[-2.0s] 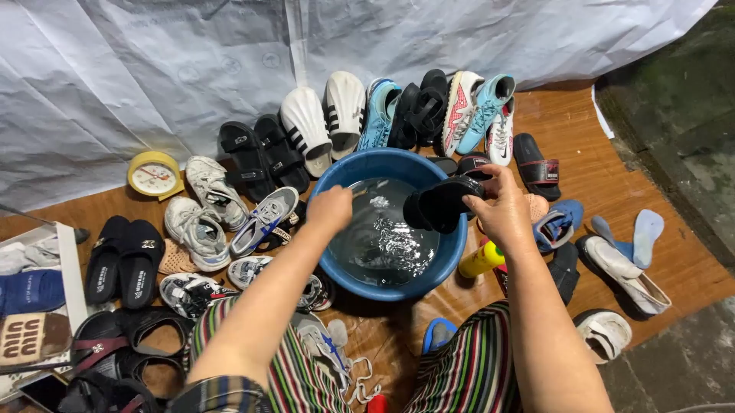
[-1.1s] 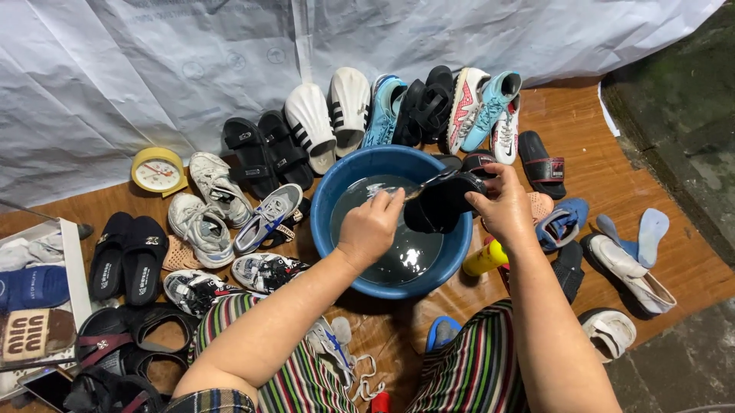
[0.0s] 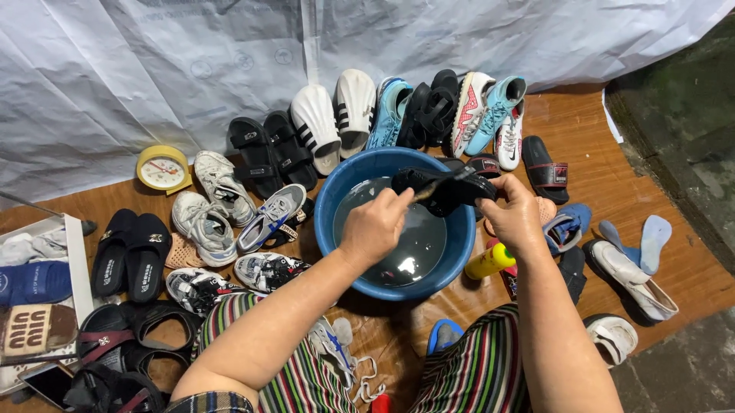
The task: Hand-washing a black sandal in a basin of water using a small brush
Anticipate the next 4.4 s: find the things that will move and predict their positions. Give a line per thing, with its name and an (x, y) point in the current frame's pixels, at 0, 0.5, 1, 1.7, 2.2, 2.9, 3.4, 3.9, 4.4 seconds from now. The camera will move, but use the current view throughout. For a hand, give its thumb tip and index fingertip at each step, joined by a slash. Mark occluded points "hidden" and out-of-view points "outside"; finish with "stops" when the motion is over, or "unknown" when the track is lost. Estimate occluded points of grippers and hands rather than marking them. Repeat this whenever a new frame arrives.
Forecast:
black slide sandal: (446, 189) (450, 186) (454, 174) (456, 174) (454, 182) (455, 178) (460, 179) (461, 182) (466, 174)
small scrubbing brush: (434, 187) (407, 174) (379, 167) (409, 169) (416, 174) (390, 171) (401, 173) (400, 180) (393, 179)
left hand: (404, 208)/(411, 192) (382, 198)/(387, 183) (360, 187)/(361, 178) (388, 194)/(393, 178) (391, 198)/(396, 181) (370, 195)/(372, 183) (380, 201)/(382, 185) (377, 205)/(380, 191) (375, 205)/(374, 191)
right hand: (479, 203)/(484, 185) (483, 199)/(489, 180) (491, 194)/(500, 178) (492, 185)/(504, 175) (484, 189)/(495, 179) (495, 182)/(505, 176) (503, 181)/(509, 180) (513, 177)/(517, 180) (519, 175)/(524, 179)

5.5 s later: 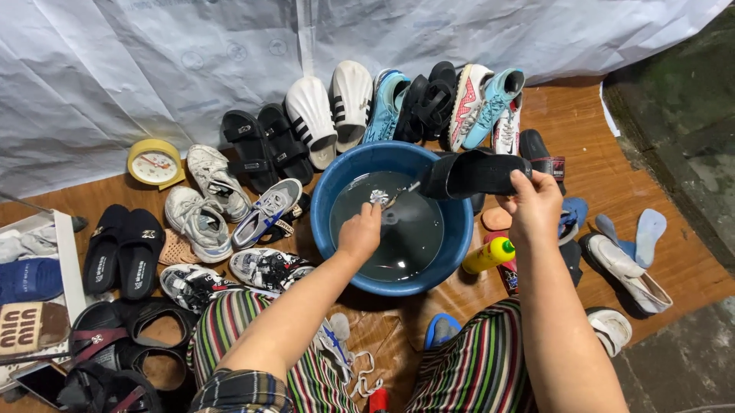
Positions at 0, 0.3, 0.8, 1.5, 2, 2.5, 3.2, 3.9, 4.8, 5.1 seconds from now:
black slide sandal: (474, 176) (483, 176) (477, 176) (466, 178) (460, 179) (462, 178) (471, 169) (462, 179) (463, 175) (464, 173)
small scrubbing brush: (396, 196) (406, 196) (425, 195) (456, 194) (449, 189) (449, 192) (417, 171) (408, 169) (400, 179) (408, 179)
left hand: (373, 220)/(377, 205) (362, 243)/(361, 237) (355, 226)/(355, 232) (433, 231)/(438, 204) (425, 227)/(431, 201) (425, 227)/(433, 204) (402, 197)/(406, 177) (382, 197)/(391, 180) (376, 205)/(382, 187) (387, 205)/(390, 185)
right hand: (514, 170)/(523, 171) (520, 169)/(529, 169) (521, 167)/(526, 170) (510, 169)/(514, 174) (494, 170)/(501, 175) (497, 169)/(504, 175) (519, 169)/(523, 170) (513, 171)/(514, 165) (520, 170)/(521, 169) (521, 169)/(521, 169)

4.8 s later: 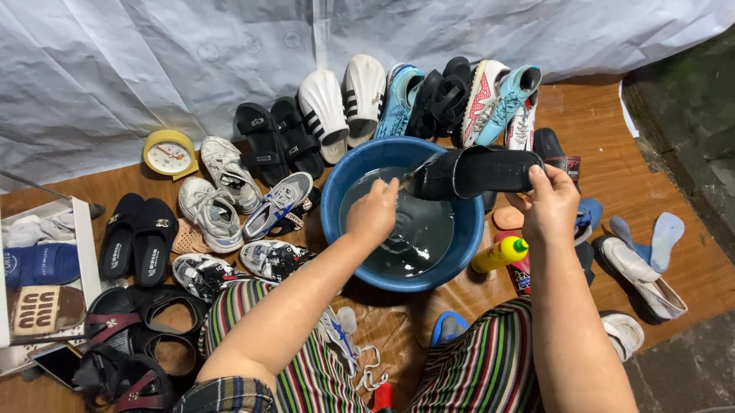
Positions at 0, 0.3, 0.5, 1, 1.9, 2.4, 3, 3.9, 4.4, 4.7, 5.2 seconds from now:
black slide sandal: (477, 172) (478, 170) (482, 170) (486, 168) (470, 166) (464, 163) (469, 157) (460, 157) (466, 156) (483, 153) (469, 165)
small scrubbing brush: (412, 174) (420, 174) (402, 181) (407, 175) (418, 176) (412, 172) (404, 166) (407, 171) (398, 179) (382, 201) (389, 183)
left hand: (388, 200)/(393, 182) (398, 200)/(403, 180) (381, 202)/(385, 186) (384, 200)/(389, 183) (399, 197)/(402, 184) (394, 196)/(396, 183) (386, 193)/(388, 180) (393, 194)/(396, 173) (389, 196)/(390, 178) (368, 212)/(366, 210) (383, 253)/(381, 260)
right hand: (535, 168)/(536, 167) (536, 167)/(536, 167) (539, 167)/(540, 168) (542, 171)/(557, 162) (491, 190)/(505, 161) (486, 183)/(501, 161) (499, 172)/(514, 158) (501, 166)/(509, 162) (503, 164)/(513, 165) (503, 166)/(517, 163) (493, 171)/(508, 163)

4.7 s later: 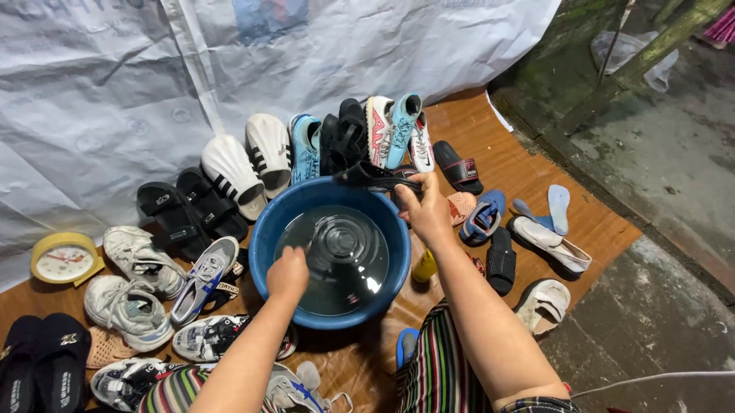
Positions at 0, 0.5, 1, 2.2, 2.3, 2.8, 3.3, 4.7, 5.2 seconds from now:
black slide sandal: (379, 178) (371, 191) (379, 177) (370, 193) (371, 192) (370, 196) (368, 197) (356, 203) (372, 192)
small scrubbing brush: (310, 243) (309, 225) (307, 201) (340, 202) (349, 200) (348, 212) (359, 215) (365, 224) (346, 220)
left hand: (299, 258)/(298, 256) (327, 294)/(328, 301) (286, 231)/(291, 221) (327, 231)/(331, 217) (334, 232)/(335, 214) (334, 237)/(335, 220) (344, 244)/(345, 226) (350, 248)/(351, 231) (327, 248)/(329, 234)
right hand: (398, 185)/(410, 179) (392, 191)/(402, 181) (418, 174)/(425, 175) (393, 198)/(404, 185) (391, 201)/(402, 186) (401, 195)/(400, 185) (405, 195)/(413, 170) (394, 198)/(399, 170) (407, 191)/(411, 171)

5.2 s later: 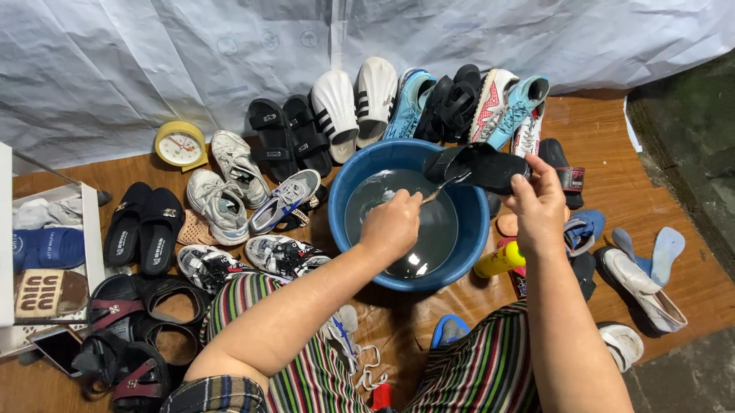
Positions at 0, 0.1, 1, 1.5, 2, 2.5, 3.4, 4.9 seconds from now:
black slide sandal: (477, 168) (472, 171) (468, 167) (462, 172) (475, 163) (471, 167) (477, 167) (486, 178)
small scrubbing brush: (442, 188) (451, 187) (440, 185) (445, 180) (385, 158) (401, 163) (380, 161) (419, 172)
left hand: (415, 210)/(420, 197) (425, 212)/(430, 194) (412, 209)/(420, 187) (417, 207)/(427, 187) (362, 179)/(367, 171) (384, 173)/(392, 168) (362, 175)/(361, 175) (405, 192)/(405, 182)
right hand: (517, 178)/(529, 158) (509, 178)/(521, 158) (502, 182)/(514, 156) (495, 185)/(500, 163) (527, 185)/(539, 160) (534, 188)/(542, 162) (536, 184)/(551, 165) (534, 179)/(551, 165)

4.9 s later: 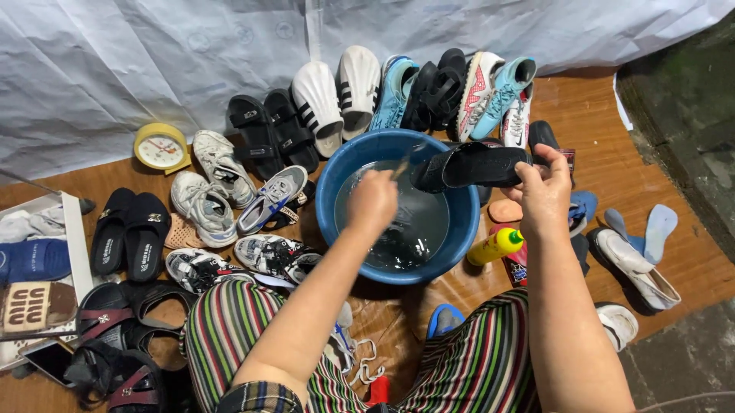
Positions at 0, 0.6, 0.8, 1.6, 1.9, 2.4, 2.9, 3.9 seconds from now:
black slide sandal: (473, 166) (466, 164) (457, 163) (477, 157) (473, 164) (453, 170) (457, 165) (465, 158)
small scrubbing brush: (404, 164) (453, 181) (464, 187) (467, 190) (453, 186) (458, 181) (453, 179) (469, 188)
left hand: (391, 186)/(390, 175) (433, 212)/(435, 189) (448, 211)/(451, 189) (438, 208)/(445, 197) (430, 212)/(434, 198) (437, 205)/(440, 187) (433, 211)/(436, 189) (449, 219)/(452, 195)
right hand: (521, 166)/(538, 150) (510, 166)/(531, 150) (500, 166)/(520, 147) (528, 161)/(537, 146) (518, 163)/(527, 147) (498, 166)/(506, 147) (498, 168)/(524, 140) (514, 169)/(540, 146)

